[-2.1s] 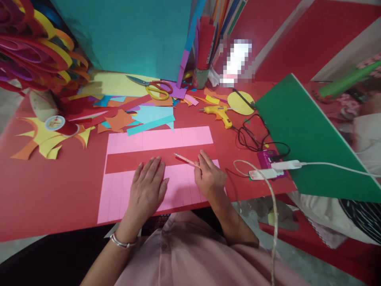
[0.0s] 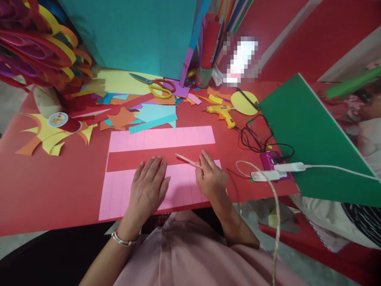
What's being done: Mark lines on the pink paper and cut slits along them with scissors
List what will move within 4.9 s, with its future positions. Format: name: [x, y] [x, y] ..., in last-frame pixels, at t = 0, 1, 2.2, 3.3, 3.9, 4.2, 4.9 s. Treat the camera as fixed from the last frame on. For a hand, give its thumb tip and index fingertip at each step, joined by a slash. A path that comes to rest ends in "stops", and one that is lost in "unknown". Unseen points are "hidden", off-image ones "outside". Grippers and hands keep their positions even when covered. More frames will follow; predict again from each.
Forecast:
pink pencil: [190, 161] [193, 161] [193, 161] [191, 162] [196, 159] [238, 140] [244, 136]
right hand: [201, 163]/[199, 156] [201, 163]/[201, 155] [200, 163]/[201, 155] [201, 164]/[198, 155] [203, 163]/[200, 156] [222, 139]/[213, 144] [228, 133]/[223, 141]

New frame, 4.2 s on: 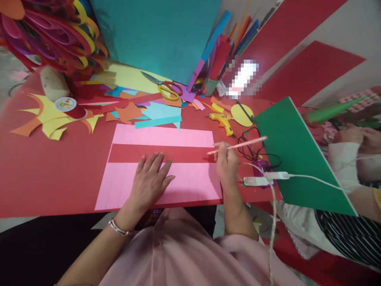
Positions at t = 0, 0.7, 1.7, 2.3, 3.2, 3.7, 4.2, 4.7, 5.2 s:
pink pencil: [237, 145] [241, 144] [241, 143] [214, 173] [209, 174] stops
right hand: [224, 143]/[214, 147] [228, 139]/[222, 146] [228, 139]/[221, 145] [206, 160]/[207, 158] [204, 163]/[203, 159] stops

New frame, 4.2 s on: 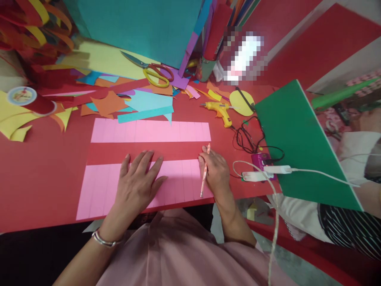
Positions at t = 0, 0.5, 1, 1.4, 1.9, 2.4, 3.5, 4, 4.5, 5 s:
pink pencil: [205, 171] [205, 170] [206, 169] [206, 170] [204, 170] [204, 170] [207, 171] [205, 172] [228, 150] [241, 132]
red paper strip: [151, 152] [157, 151] [157, 151] [158, 152] [153, 152] [158, 151] [159, 145] [152, 145] [149, 142] [149, 142]
left hand: [162, 174]/[162, 159] [164, 177]/[160, 159] [165, 177]/[160, 158] [165, 177]/[161, 158] [165, 178]/[161, 159] [180, 189]/[179, 179] [195, 162]/[193, 163] [194, 160]/[191, 164] [194, 158]/[195, 161] [194, 174]/[200, 160]
right hand: [200, 159]/[197, 155] [199, 160]/[198, 154] [199, 159]/[199, 154] [198, 159]/[199, 155] [200, 158]/[198, 157] [199, 159]/[199, 156] [201, 162]/[200, 151] [201, 159]/[198, 157] [214, 136]/[211, 132] [221, 129]/[217, 139]

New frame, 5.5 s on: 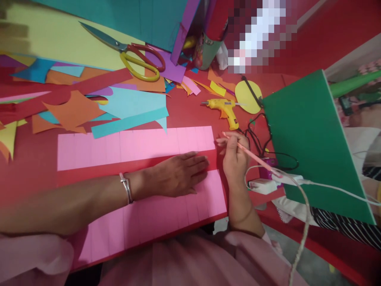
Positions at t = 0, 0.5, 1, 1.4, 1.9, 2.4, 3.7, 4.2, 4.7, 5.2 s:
pink pencil: [251, 154] [245, 151] [236, 152] [237, 150] [232, 153] [224, 159] [224, 160] [225, 163] [243, 155] [266, 146]
right hand: [233, 136]/[225, 136] [228, 132]/[222, 132] [211, 141]/[216, 135] [216, 137]/[217, 135] [209, 144]/[214, 136] [205, 152]/[209, 139] stops

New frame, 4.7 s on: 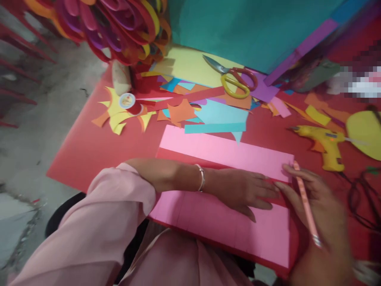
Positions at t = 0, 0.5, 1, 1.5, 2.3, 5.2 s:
pink pencil: [345, 207] outside outside [378, 197] [377, 196] [190, 140]
left hand: [255, 220]/[267, 206] [255, 221]/[269, 203] [254, 232]/[270, 202] [258, 236]/[271, 205] [253, 240]/[270, 204] unknown

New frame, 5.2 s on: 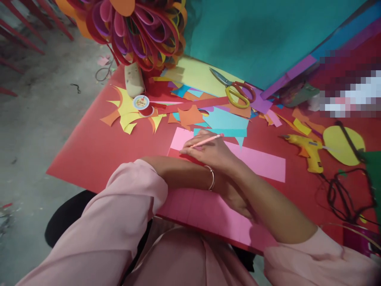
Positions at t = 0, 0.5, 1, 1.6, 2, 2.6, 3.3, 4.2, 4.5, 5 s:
pink pencil: [204, 142] [188, 137] [296, 142] [284, 174] [283, 169] [283, 169] [305, 179] [323, 177] [326, 184] [284, 182]
red paper strip: [221, 171] [221, 171] [221, 171] [218, 168] [219, 172] [221, 166] [224, 160] [245, 147] [242, 144] [235, 57]
right hand: [182, 146]/[185, 160] [168, 144]/[171, 152] [264, 143]/[247, 154] [268, 188]/[277, 178] [266, 186]/[276, 182] [265, 185]/[276, 178] [296, 185]/[285, 180] [314, 183]/[300, 179] [317, 189]/[327, 177] [288, 190]/[279, 185]

